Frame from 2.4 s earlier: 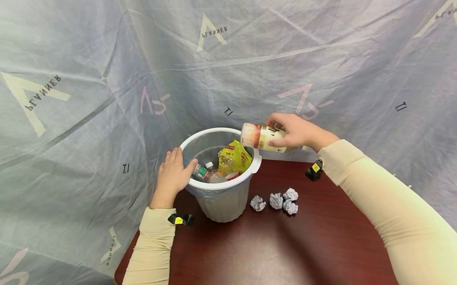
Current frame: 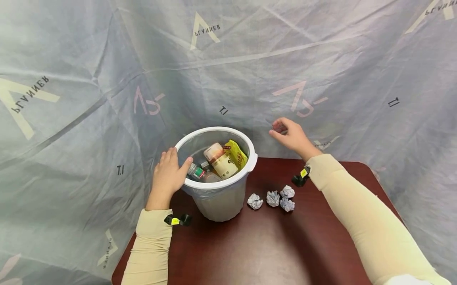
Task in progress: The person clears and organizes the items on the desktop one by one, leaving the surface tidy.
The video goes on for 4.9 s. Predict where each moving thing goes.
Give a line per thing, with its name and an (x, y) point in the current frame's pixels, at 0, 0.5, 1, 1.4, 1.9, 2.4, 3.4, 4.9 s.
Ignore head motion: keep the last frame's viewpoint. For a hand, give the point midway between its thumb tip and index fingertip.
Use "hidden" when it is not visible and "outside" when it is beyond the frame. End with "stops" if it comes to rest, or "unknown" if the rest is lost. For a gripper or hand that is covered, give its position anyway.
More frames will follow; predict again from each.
crumpled paper ball: (287, 192) (287, 192) (287, 192) (287, 191) (287, 191) (291, 182) (286, 155) (245, 137)
right hand: (272, 129) (289, 152) (290, 178) (288, 189) (289, 189) (293, 179) (288, 151) (247, 133)

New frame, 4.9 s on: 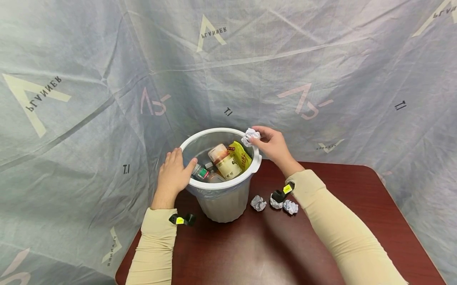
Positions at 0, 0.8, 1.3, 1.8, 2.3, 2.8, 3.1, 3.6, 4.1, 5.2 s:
crumpled paper ball: (291, 207) (291, 207) (291, 207) (291, 207) (290, 206) (291, 206) (293, 202) (294, 187) (292, 170) (257, 143)
right hand: (252, 134) (254, 133) (285, 151) (297, 185) (293, 201) (291, 206) (292, 202) (293, 186) (292, 170) (257, 143)

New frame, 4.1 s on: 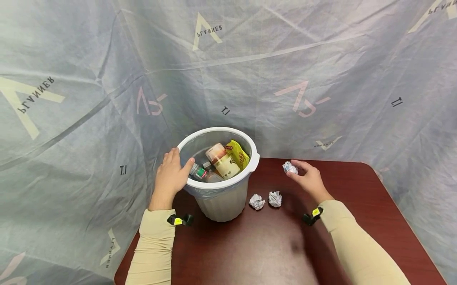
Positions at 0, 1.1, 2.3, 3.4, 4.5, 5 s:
crumpled paper ball: (290, 169) (254, 142) hidden hidden hidden hidden
crumpled paper ball: (275, 199) (275, 199) (275, 199) (275, 199) (279, 195) (280, 181)
right hand: (290, 168) (254, 142) (246, 138) (279, 181) (278, 195) (279, 181)

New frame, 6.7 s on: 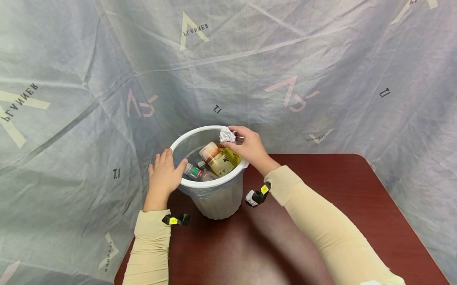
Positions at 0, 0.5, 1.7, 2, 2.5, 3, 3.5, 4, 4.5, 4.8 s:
crumpled paper ball: (227, 135) (217, 141) hidden hidden hidden hidden hidden hidden hidden hidden
crumpled paper ball: (251, 198) (251, 198) (251, 198) (251, 198) (252, 196) (252, 196) (263, 186) (278, 162) (277, 137) (267, 129)
gray trash can with white rim: (214, 173) (214, 173) (214, 173) (214, 173) (214, 173) (214, 173) (217, 173) (220, 173) (223, 173) (225, 173)
right hand: (226, 136) (219, 141) (259, 158) (256, 175) (251, 194) (251, 196) (263, 186) (277, 161) (276, 136) (266, 128)

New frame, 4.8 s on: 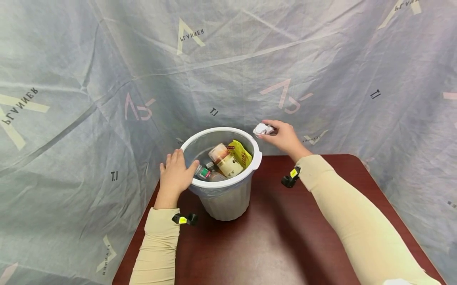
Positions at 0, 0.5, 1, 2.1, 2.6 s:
crumpled paper ball: (262, 130) (237, 134) (229, 163) hidden hidden
gray trash can with white rim: (222, 174) (225, 174) (228, 174) (231, 171) hidden
right hand: (261, 129) (236, 133) (228, 135) (253, 137) unknown

